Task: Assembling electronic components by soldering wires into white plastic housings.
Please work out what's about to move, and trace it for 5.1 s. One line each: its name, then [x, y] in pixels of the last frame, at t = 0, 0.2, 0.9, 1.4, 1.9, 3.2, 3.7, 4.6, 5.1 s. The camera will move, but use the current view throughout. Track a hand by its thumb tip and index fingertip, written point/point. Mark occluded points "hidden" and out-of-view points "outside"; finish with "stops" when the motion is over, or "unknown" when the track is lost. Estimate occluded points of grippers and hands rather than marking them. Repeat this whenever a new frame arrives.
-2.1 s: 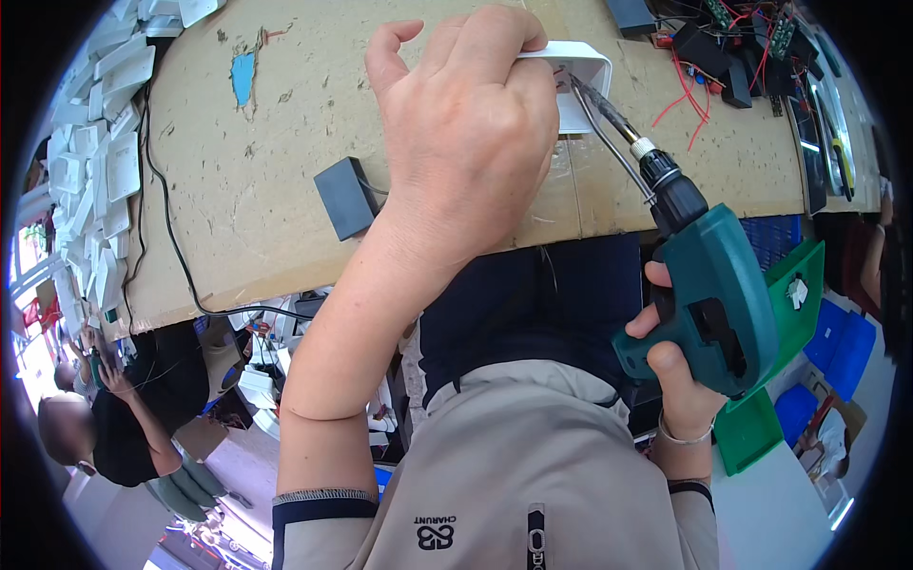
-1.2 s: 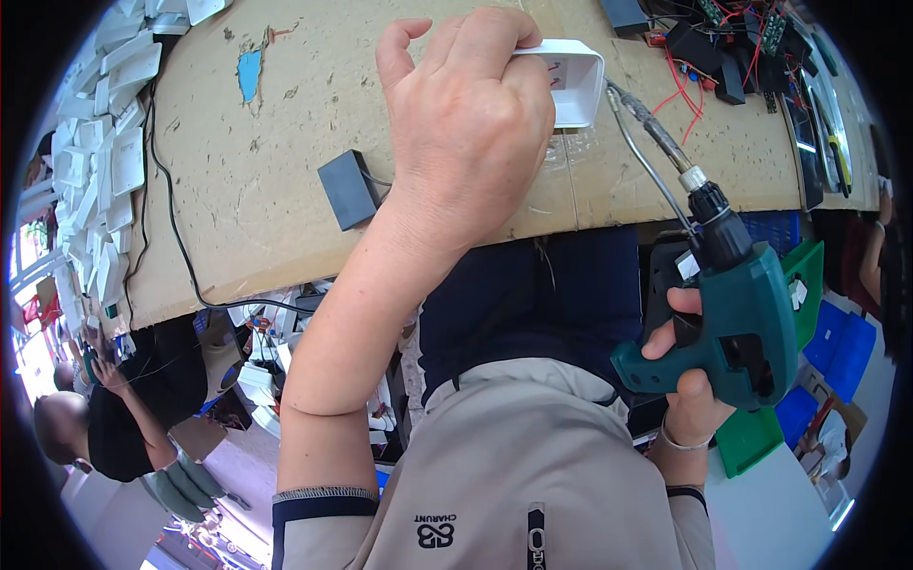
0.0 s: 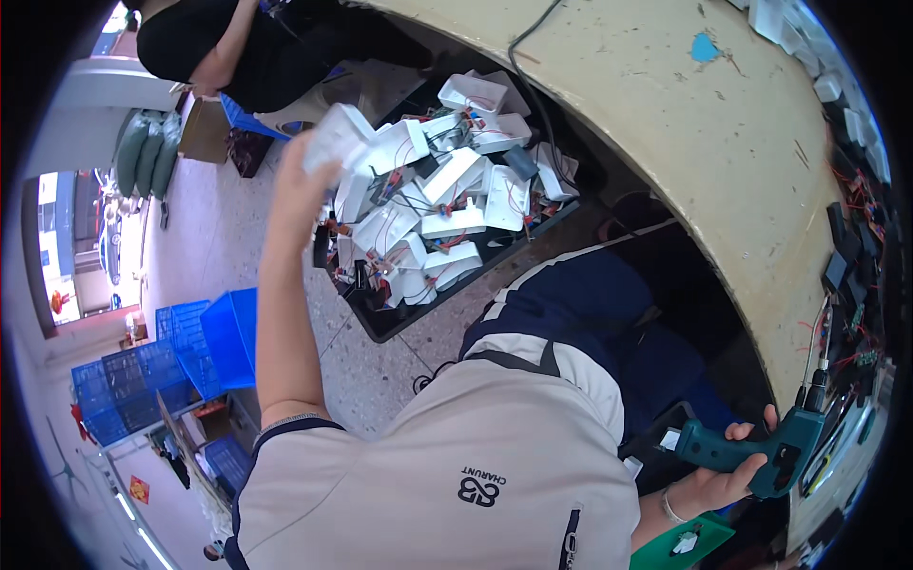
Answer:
teal soldering gun: [782, 449] [785, 440] [787, 433] [798, 419] [785, 442] [771, 456] [763, 477] [774, 486] [787, 500]
white plastic housing: [340, 140] [376, 173] hidden hidden hidden hidden hidden hidden hidden
white plastic housing: hidden hidden hidden [735, 71] [754, 74] [776, 253] [777, 245] stops
left hand: [333, 161]/[331, 132] [361, 196]/[347, 155] outside [731, 87]/[730, 57] [759, 101]/[752, 81] [787, 258]/[810, 266] [860, 295]/[860, 321] unknown
right hand: [762, 457]/[784, 419] [767, 447]/[789, 410] [766, 437]/[777, 405] [778, 432]/[790, 396] [764, 452]/[782, 416] [754, 460]/[770, 425] [750, 480]/[763, 450] [758, 494]/[776, 458] [770, 516]/[794, 466]

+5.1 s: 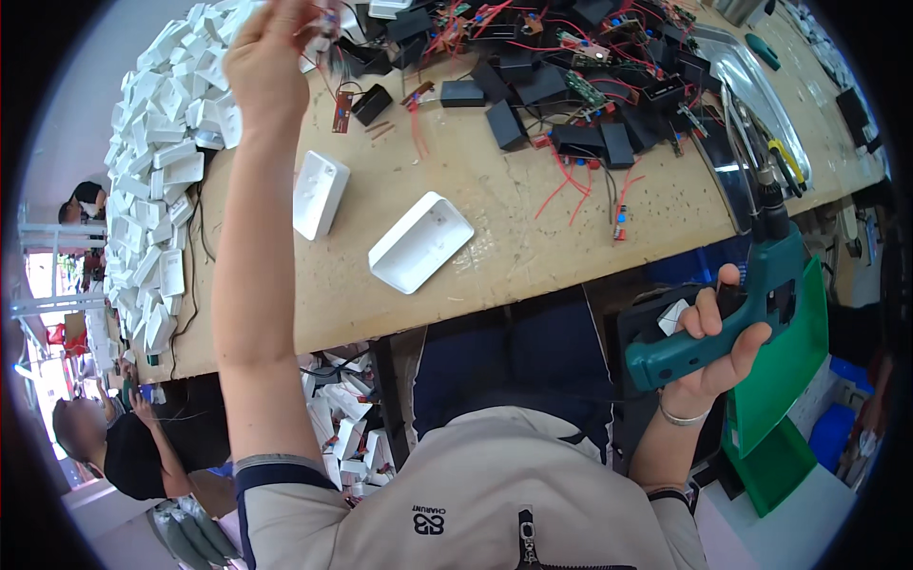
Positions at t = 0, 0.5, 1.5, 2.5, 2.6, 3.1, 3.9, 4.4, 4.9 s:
teal soldering gun: [770, 292] [755, 277] [728, 277] [429, 249] [473, 249] [535, 250] [543, 222] [575, 249] [639, 364]
black box with wired circuit board: [362, 58] [296, 71] [274, 105] hidden hidden [319, 309] [319, 307] [326, 307] [331, 305]
left hand: [291, 1]/outside [242, 25]/[248, 12] [153, 118]/[159, 106] [334, 311]/[342, 295] [363, 305]/[363, 290] [439, 294]/[437, 284] [427, 293]/[420, 289] [441, 295]/[432, 285] [430, 252]/[424, 245]
right hand: [766, 335]/[736, 259] [745, 330]/[719, 250] [718, 328]/[686, 250] [483, 284]/[388, 245] [497, 302]/[426, 243] [588, 291]/[479, 255] [539, 253]/[508, 196] [570, 303]/[542, 220] [597, 425]/[619, 323]

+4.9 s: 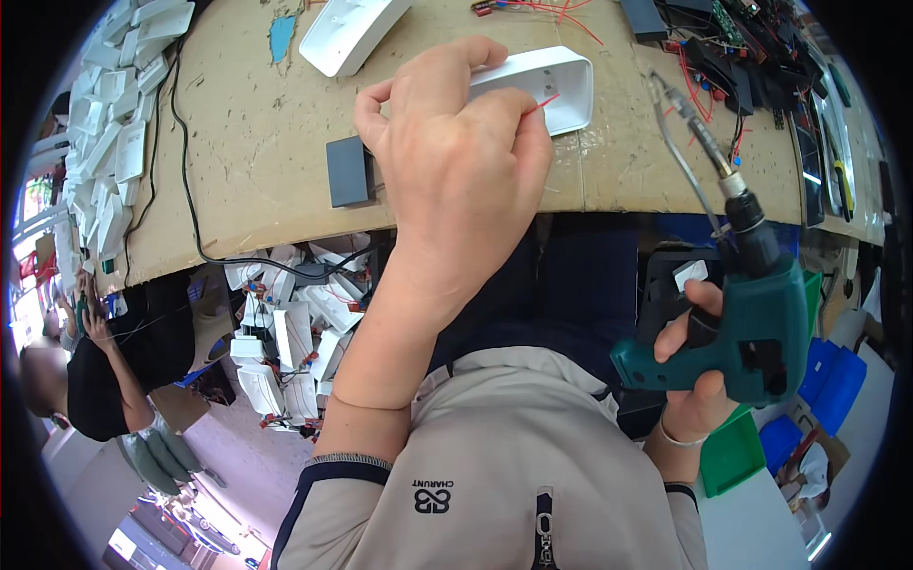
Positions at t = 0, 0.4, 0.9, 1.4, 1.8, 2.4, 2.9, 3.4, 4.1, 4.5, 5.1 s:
teal soldering gun: [759, 328] [717, 321] [712, 294] [707, 277] [706, 273] [708, 271] [709, 274] [725, 296] [745, 327] stops
left hand: [524, 117]/[519, 104] [539, 101]/[529, 96] [536, 99]/[531, 95] [542, 64]/[538, 62] [556, 75]/[553, 72] [551, 85]/[545, 79] [553, 91]/[547, 84] [544, 102]/[538, 97] [529, 109]/[524, 97] [533, 151]/[552, 133] [533, 135]/[545, 123]
right hand: [719, 391]/[726, 273] [675, 373]/[674, 287] [666, 347]/[670, 268] [658, 329]/[667, 254] [655, 322]/[666, 254] [640, 326]/[662, 274] [643, 331]/[671, 253] unknown

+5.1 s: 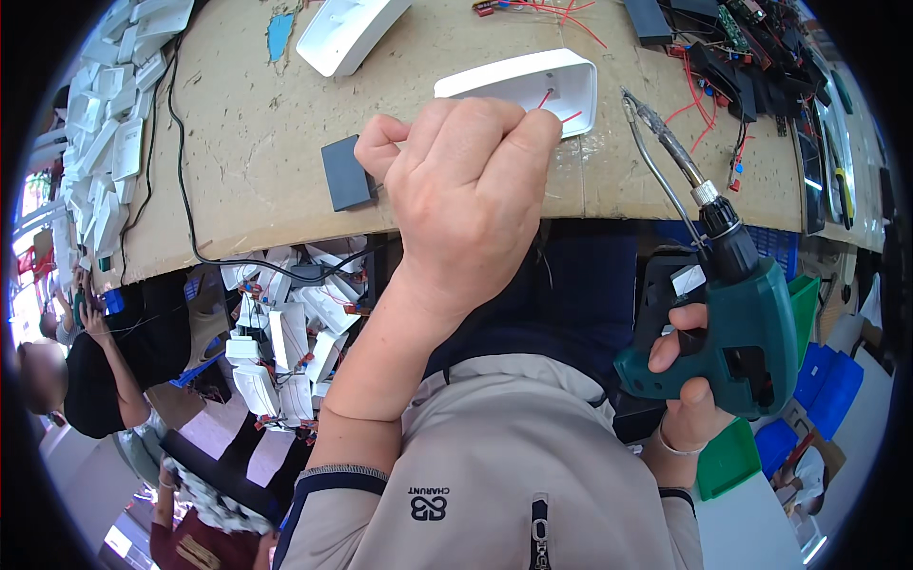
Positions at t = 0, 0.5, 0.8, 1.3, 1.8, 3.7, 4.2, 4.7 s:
teal soldering gun: [747, 336] [731, 319] [725, 305] [721, 292] [722, 272] [721, 275] [727, 300] [752, 317]
white plastic housing: [516, 93] [531, 95] [532, 93] [535, 93] [538, 94] hidden [538, 96] [534, 94]
left hand: [533, 140]/[546, 128] [531, 105]/[526, 98] [530, 97]/[522, 94] stops
right hand: [694, 388]/[710, 294] [682, 372]/[689, 284] [676, 356]/[680, 272] [669, 345]/[679, 260] [671, 327]/[681, 246] [664, 328]/[682, 248] [675, 350]/[689, 259] [709, 372]/[721, 269]

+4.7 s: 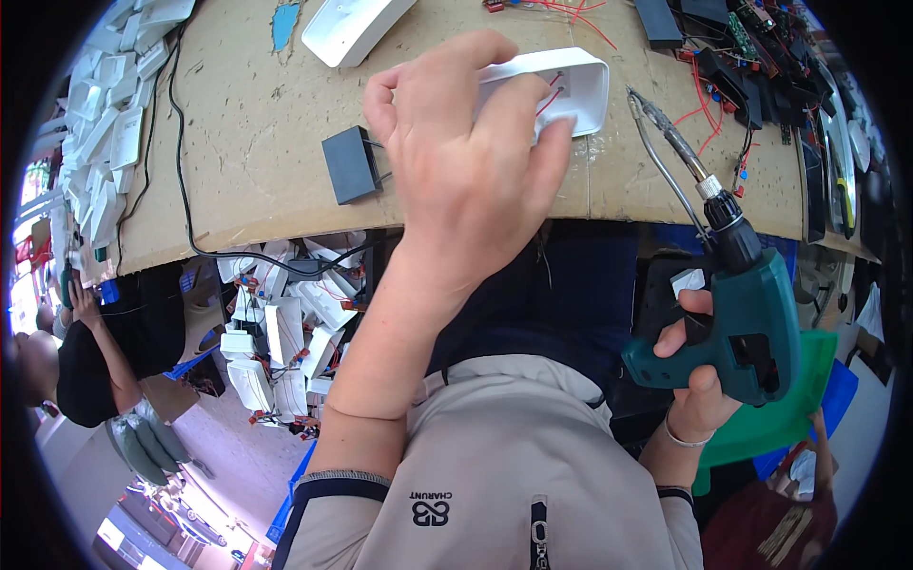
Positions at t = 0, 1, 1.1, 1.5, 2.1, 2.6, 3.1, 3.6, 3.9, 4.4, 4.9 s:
teal soldering gun: [752, 325] [768, 299] [768, 298] [773, 292] [772, 303] [772, 306] [773, 304] [778, 293] [777, 283] [742, 215] [723, 191]
white plastic housing: [539, 94] [248, 361] [247, 361] [238, 367] hidden hidden hidden hidden hidden hidden hidden
white plastic housing: [355, 23] [355, 23] [355, 23] [355, 23] [413, 17] [539, 88] stops
black box with wired circuit board: hidden outside outside outside outside outside outside outside [292, 21] [404, 112] [414, 125]
left hand: [540, 121]/[533, 89] [265, 376]/[222, 361] [270, 373]/[225, 358] [247, 366]/[194, 359] [384, 15]/outside [538, 73]/[535, 28] outside outside unknown
right hand: [707, 379]/[721, 276] [738, 345]/[742, 247] [738, 344]/[741, 246] [742, 345]/[747, 247] [739, 358]/[743, 257] [737, 357]/[741, 258] [741, 351]/[745, 260] [747, 342]/[750, 252] [750, 338]/[746, 241] [755, 293]/[699, 159] [739, 258]/[647, 157]

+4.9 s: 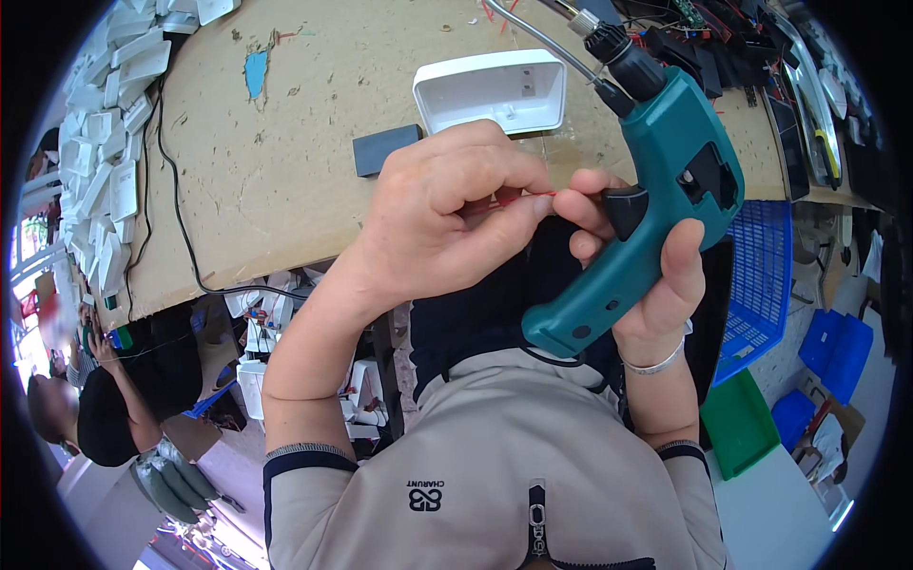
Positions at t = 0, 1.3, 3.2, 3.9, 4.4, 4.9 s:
teal soldering gun: [680, 164] [713, 211] [616, 202] [643, 235] [648, 228] [717, 300]
black box with wired circuit board: [387, 150] [386, 159] [400, 154] hidden hidden [336, 144]
left hand: [533, 201]/[542, 191] [520, 240]/[539, 219] [431, 203]/[441, 184] [487, 191]/[497, 176] [466, 178]/[476, 163] [475, 152]/[489, 135]
right hand: [705, 226]/[605, 145] [594, 252]/[663, 159] [571, 241]/[661, 162] [589, 292]/[658, 158] [614, 309]/[671, 166] [669, 336]/[664, 258]

